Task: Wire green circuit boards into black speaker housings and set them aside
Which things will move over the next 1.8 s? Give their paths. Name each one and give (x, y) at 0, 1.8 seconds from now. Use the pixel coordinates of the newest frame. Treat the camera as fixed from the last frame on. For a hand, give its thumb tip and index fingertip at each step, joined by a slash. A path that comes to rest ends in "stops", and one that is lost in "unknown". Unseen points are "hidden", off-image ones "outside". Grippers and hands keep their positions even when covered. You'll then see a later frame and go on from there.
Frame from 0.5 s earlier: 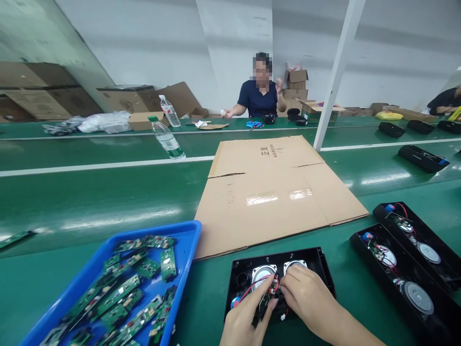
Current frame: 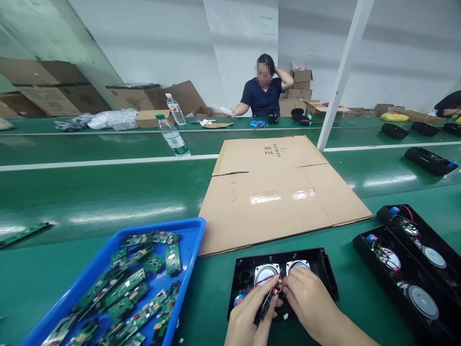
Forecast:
right hand: (287, 283)/(284, 298) (291, 272)/(286, 281)

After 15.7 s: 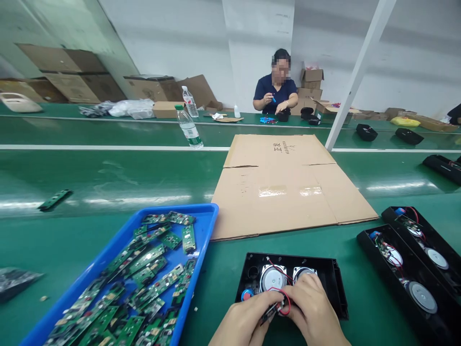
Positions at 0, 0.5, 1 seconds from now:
right hand: (282, 302)/(279, 304) (274, 299)/(284, 281) (302, 282)/(295, 285)

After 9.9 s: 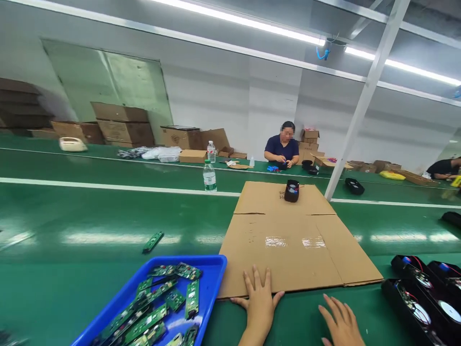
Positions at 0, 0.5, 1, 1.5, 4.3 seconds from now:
black speaker housing with wires: (292, 190) (292, 190) (287, 187) (282, 209) outside
right hand: (320, 331)/(310, 309) (289, 231)/(288, 224) (286, 201)/(287, 197) (286, 228)/(288, 229) unknown

